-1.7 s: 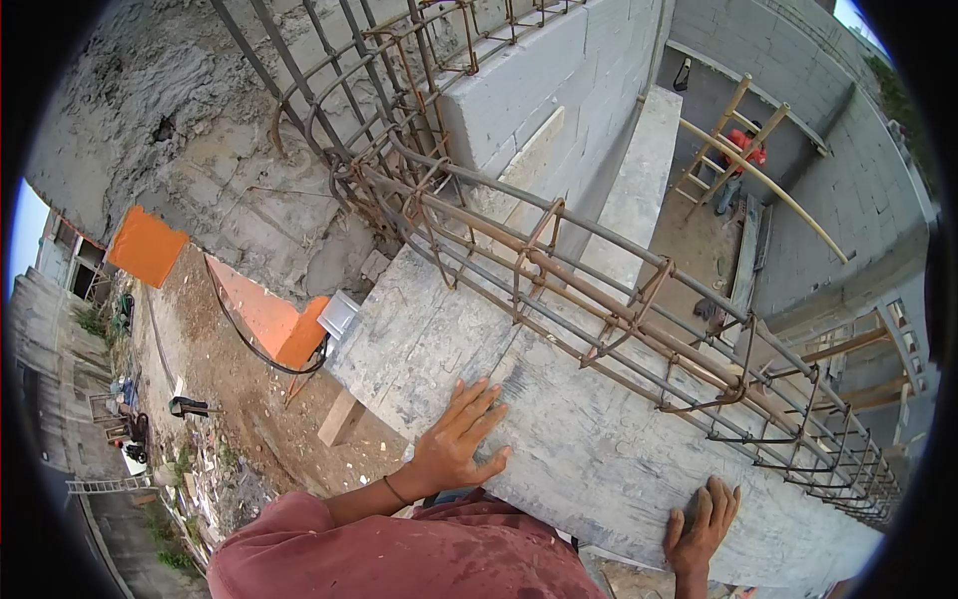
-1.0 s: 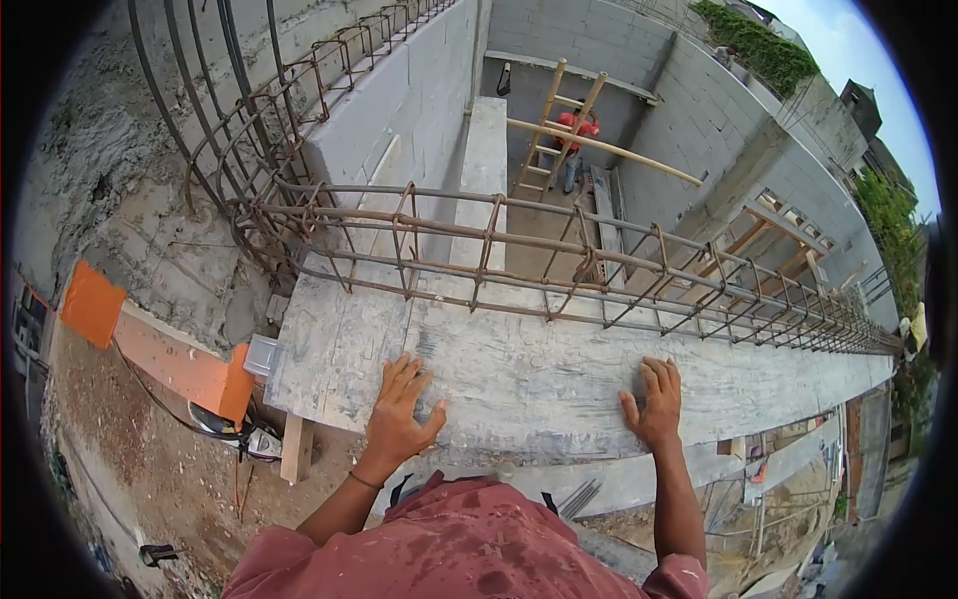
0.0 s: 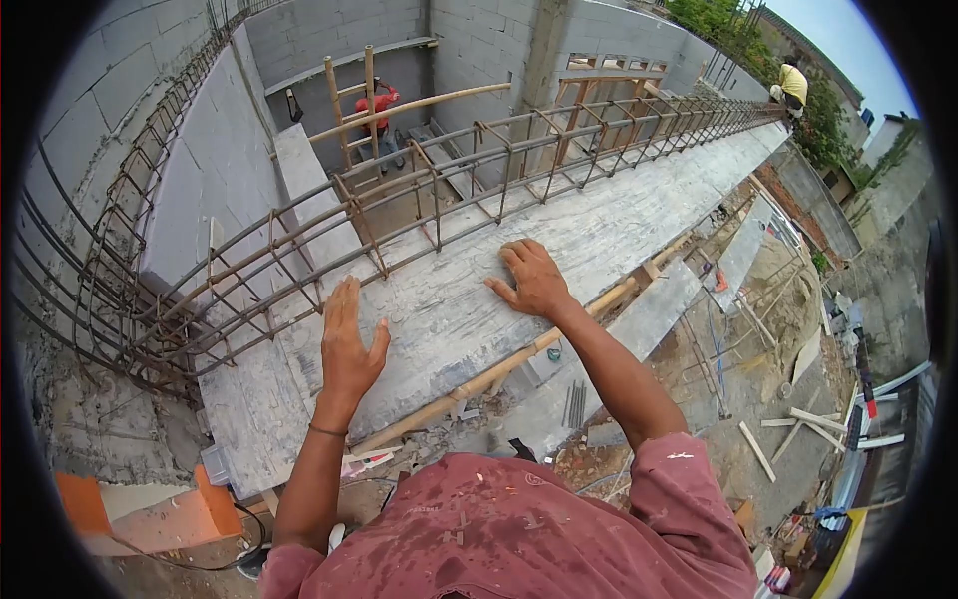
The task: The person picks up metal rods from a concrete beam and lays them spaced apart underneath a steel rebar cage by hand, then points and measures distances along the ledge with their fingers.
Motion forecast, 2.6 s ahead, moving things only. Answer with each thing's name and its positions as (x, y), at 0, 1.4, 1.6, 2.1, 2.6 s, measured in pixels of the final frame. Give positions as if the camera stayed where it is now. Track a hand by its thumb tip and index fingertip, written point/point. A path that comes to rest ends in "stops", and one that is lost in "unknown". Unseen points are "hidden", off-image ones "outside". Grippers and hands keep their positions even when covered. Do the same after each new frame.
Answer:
left hand: (379, 318)/(356, 277) (389, 272)/(374, 265) stops
right hand: (492, 277)/(503, 250) (490, 275)/(501, 253) (489, 276)/(502, 255) (495, 271)/(507, 248) (532, 515)/(537, 508)

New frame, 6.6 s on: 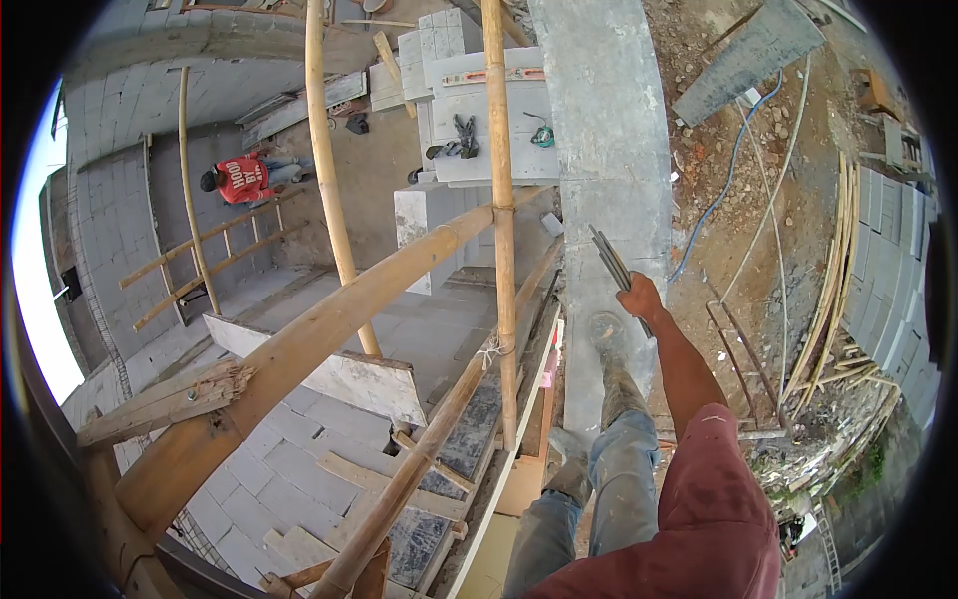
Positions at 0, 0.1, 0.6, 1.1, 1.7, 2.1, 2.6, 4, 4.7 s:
bundle of short metal rods: (620, 276) (629, 318) hidden outside outside outside stops
right hand: (623, 300)/(629, 297) (627, 326)/(630, 325) unknown

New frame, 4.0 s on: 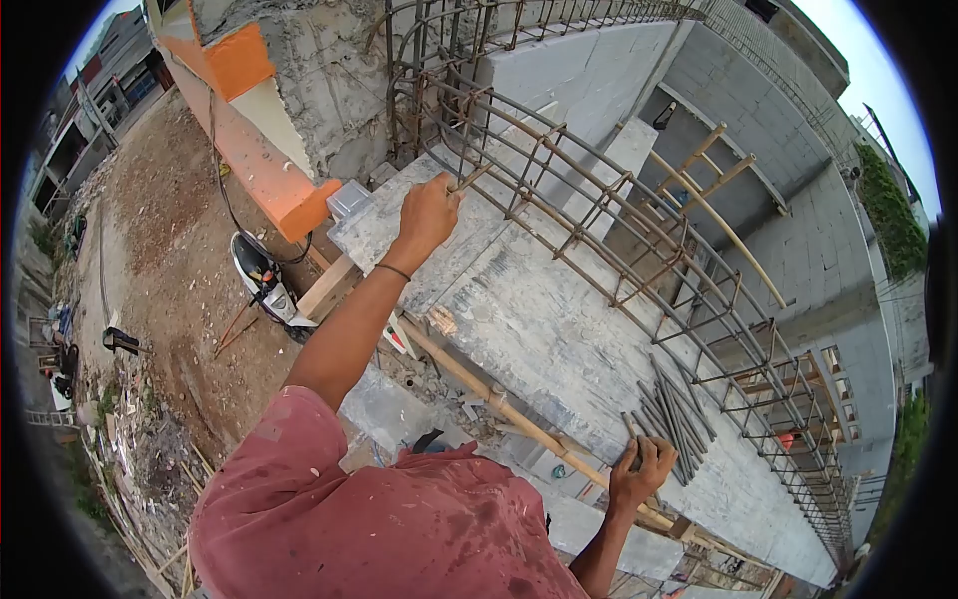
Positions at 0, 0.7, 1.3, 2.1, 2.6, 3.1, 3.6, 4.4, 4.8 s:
short metal rod: (632, 436) (646, 442) (552, 293) (575, 262) (569, 259) (570, 258) (541, 271) (552, 243) (561, 246)
short metal rod: hidden hidden hidden hidden hidden hidden (681, 419) (634, 331) (640, 334)
left hand: (457, 195)/(452, 191) (454, 196)/(445, 183) (546, 332)/(551, 325) (557, 280)/(543, 267) (553, 280)/(541, 278) (555, 284)/(541, 275) (506, 294)/(499, 292) (538, 263)/(529, 260) (545, 269)/(535, 266)
right hand: (636, 440)/(642, 436) (648, 433)/(650, 433) (564, 279)/(562, 286) (656, 434)/(665, 428) (654, 431)/(659, 421) (656, 432)/(660, 424) (682, 421)/(686, 418) (622, 357)/(630, 345) (624, 364)/(631, 354)

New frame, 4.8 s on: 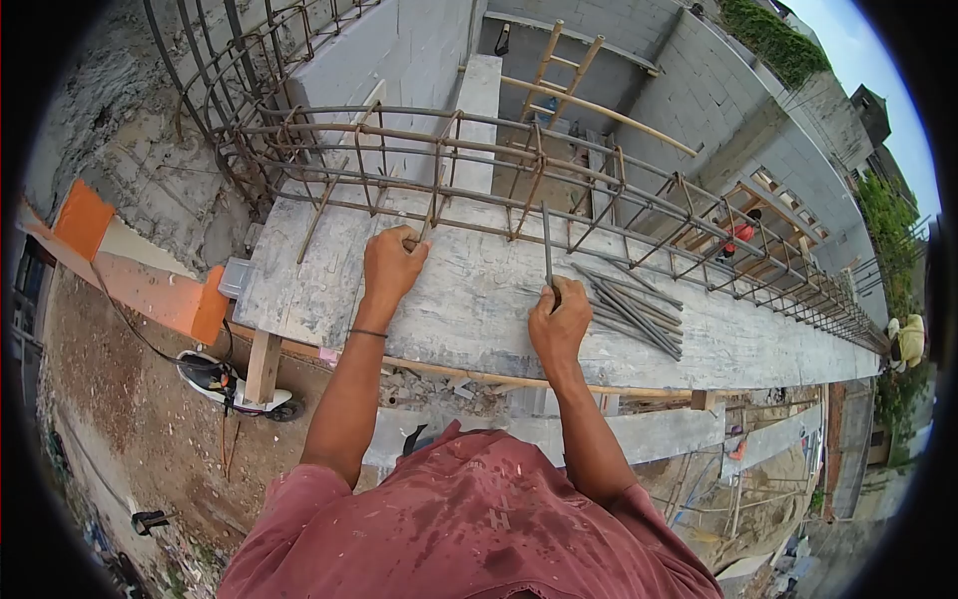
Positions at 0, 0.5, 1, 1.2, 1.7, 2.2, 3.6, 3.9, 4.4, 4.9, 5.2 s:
short metal rod: (430, 213) (432, 211) (414, 213) (407, 212) (408, 207) (410, 208) (391, 215) (391, 215) (387, 227) stops
short metal rod: (548, 253) (546, 268) (520, 230) (515, 226) (517, 232) (519, 252) stops
short metal rod: hidden hidden hidden hidden hidden hidden hidden (641, 297) (601, 290) (586, 279) (580, 270)
left hand: (427, 241)/(418, 244) (426, 245)/(419, 237) (409, 242)/(402, 238) (400, 241)/(395, 238) (406, 241)/(399, 239) (399, 246)/(378, 223) (379, 257)/(371, 240) (384, 255)/(369, 235) (532, 338)/(532, 315) (536, 341)/(540, 321) (573, 310)/(562, 291)
right hand: (548, 288)/(550, 275) (546, 301)/(548, 293) (512, 249)/(520, 238) (515, 247)/(523, 234) (515, 254)/(521, 245) (619, 300)/(624, 291) (629, 310)/(630, 306) (647, 306)/(652, 295) (607, 246)/(612, 241) (628, 290)/(634, 282) (642, 326)/(646, 315)

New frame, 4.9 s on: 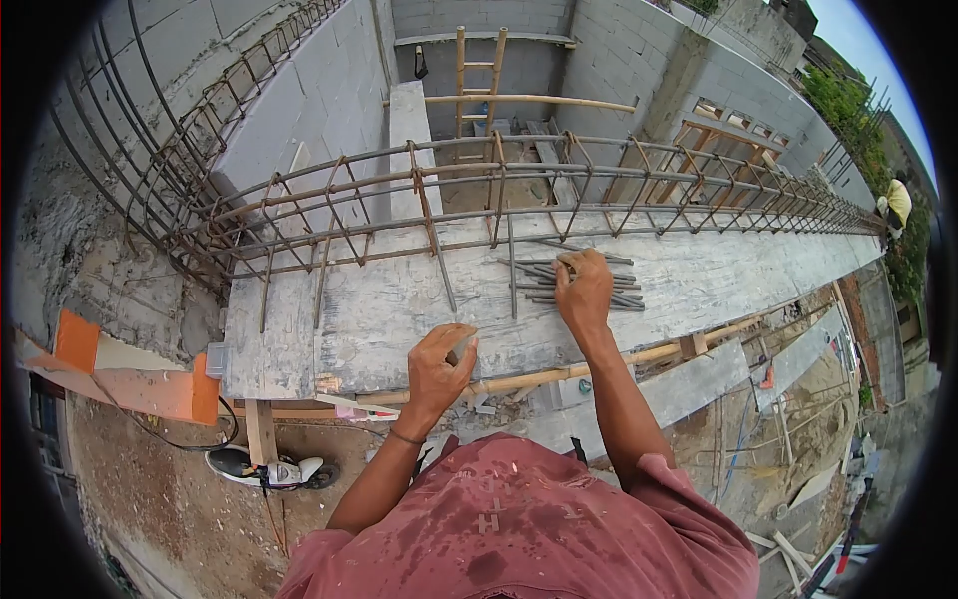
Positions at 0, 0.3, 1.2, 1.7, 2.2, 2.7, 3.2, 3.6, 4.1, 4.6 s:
short metal rod: (512, 267) (503, 261) (509, 246) (510, 251) (509, 247) (509, 246) (510, 245) (511, 259) stops
short metal rod: hidden (570, 277) (627, 263) (665, 251) (632, 244) (612, 224) (619, 251) (619, 251) (614, 229) (603, 237)
left hand: (473, 341)/(471, 321) (507, 301)/(492, 286) (521, 284)/(511, 283) (523, 284)/(513, 282) (522, 285)/(512, 282) (522, 283)/(512, 283) (529, 283)/(521, 265) (600, 285)/(603, 266) (616, 267)/(612, 250) (595, 264)/(589, 236)
right hand: (558, 263)/(561, 253) (587, 293)/(587, 281) (656, 295)/(654, 281) (679, 285)/(677, 282) (641, 274)/(641, 275) (627, 252)/(629, 254) (644, 300)/(635, 251) (630, 315)/(632, 246) (621, 311)/(631, 252) (608, 302)/(609, 255)

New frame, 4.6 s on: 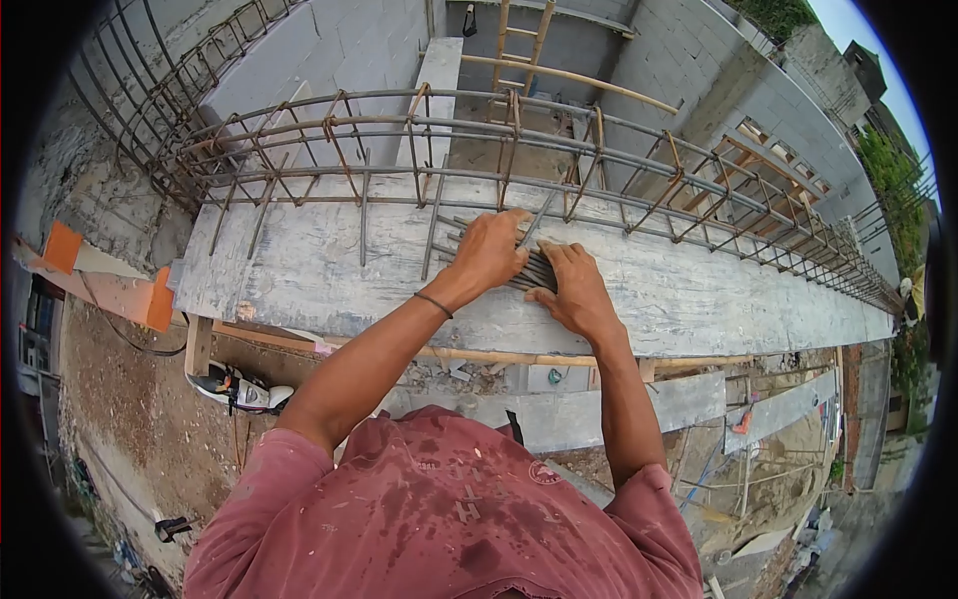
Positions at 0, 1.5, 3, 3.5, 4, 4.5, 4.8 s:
bundle of short metal rods: (516, 262) (546, 309) (541, 393) (403, 351) (419, 357) (443, 345) (515, 353)
short metal rod: (539, 217) (536, 211) (525, 233) stops
short metal rod: hidden hidden hidden hidden (454, 351) (645, 311) (662, 239)
left hand: (522, 247)/(526, 213) (524, 247)/(528, 219) (488, 429)/(529, 390) (433, 363)/(463, 391) (450, 355)/(481, 369) (467, 326)/(487, 342) (536, 334)/(554, 347)
right hand: (531, 293)/(544, 240) (583, 346)/(589, 333) (512, 427)/(519, 432) (422, 413)/(433, 389) (466, 400)/(467, 393) (640, 348)/(644, 342) (661, 266)/(663, 264)

